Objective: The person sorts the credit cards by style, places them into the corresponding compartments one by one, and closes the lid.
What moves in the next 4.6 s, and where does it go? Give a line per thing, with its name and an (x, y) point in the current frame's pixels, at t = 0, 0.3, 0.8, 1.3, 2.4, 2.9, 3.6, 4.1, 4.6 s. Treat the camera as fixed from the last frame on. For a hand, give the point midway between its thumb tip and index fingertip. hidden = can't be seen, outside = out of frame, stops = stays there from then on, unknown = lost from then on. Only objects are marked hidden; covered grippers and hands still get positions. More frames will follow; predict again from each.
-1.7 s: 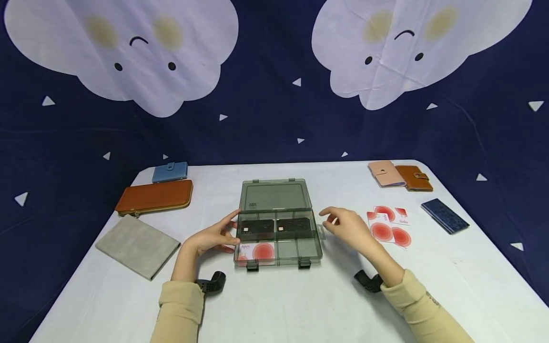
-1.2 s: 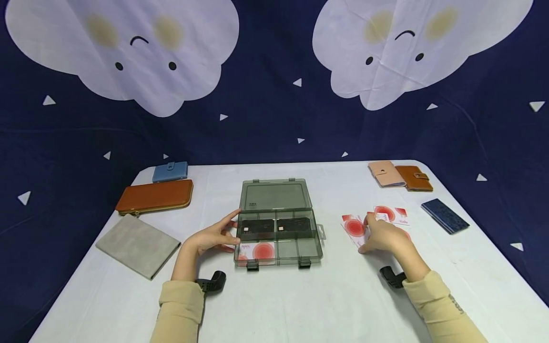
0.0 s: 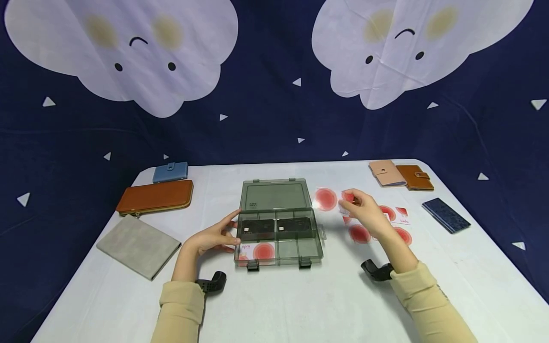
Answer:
red and white credit card: (333, 200) (323, 214) (298, 228) (296, 249) stops
red and white credit card: (357, 230) (357, 230) (357, 230) (357, 230) (357, 230) (340, 223) (336, 217) (315, 197) (276, 225)
right hand: (341, 201) (323, 199) (297, 215) (286, 238) (344, 216) (344, 231) (347, 223) (325, 199) (285, 219)

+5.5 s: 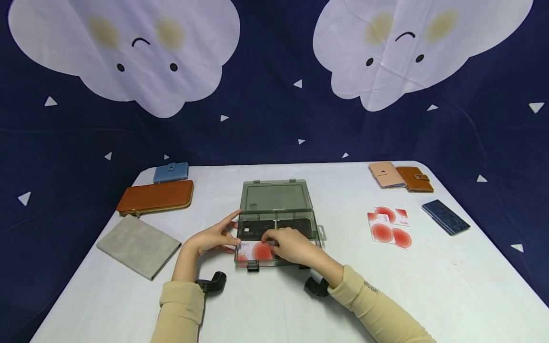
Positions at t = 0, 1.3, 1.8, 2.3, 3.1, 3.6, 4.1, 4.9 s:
red and white credit card: (380, 227) hidden (349, 221) (346, 217) (297, 237) (297, 249) stops
red and white credit card: (391, 215) (391, 215) (356, 209) stops

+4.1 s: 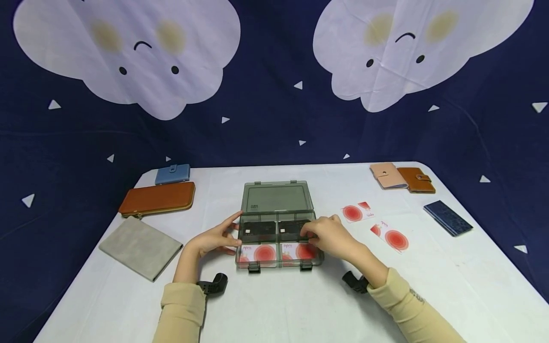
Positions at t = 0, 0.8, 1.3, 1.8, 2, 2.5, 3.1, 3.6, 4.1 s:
red and white credit card: (358, 212) (354, 212) (354, 214) (346, 204) (333, 201) (290, 214) (262, 249) (258, 253) (258, 253)
right hand: (308, 239) (355, 215) (358, 219) (346, 202) (329, 188) (294, 207) (271, 240) (269, 248) (297, 222)

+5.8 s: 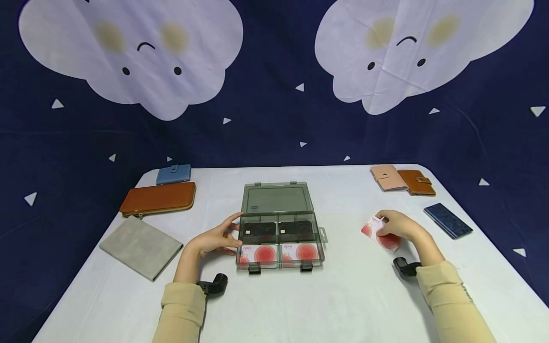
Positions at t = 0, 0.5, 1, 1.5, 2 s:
red and white credit card: (381, 233) (336, 212) (297, 243) (297, 251) (299, 251)
right hand: (378, 229) (337, 205) (293, 232) (296, 241) (312, 194)

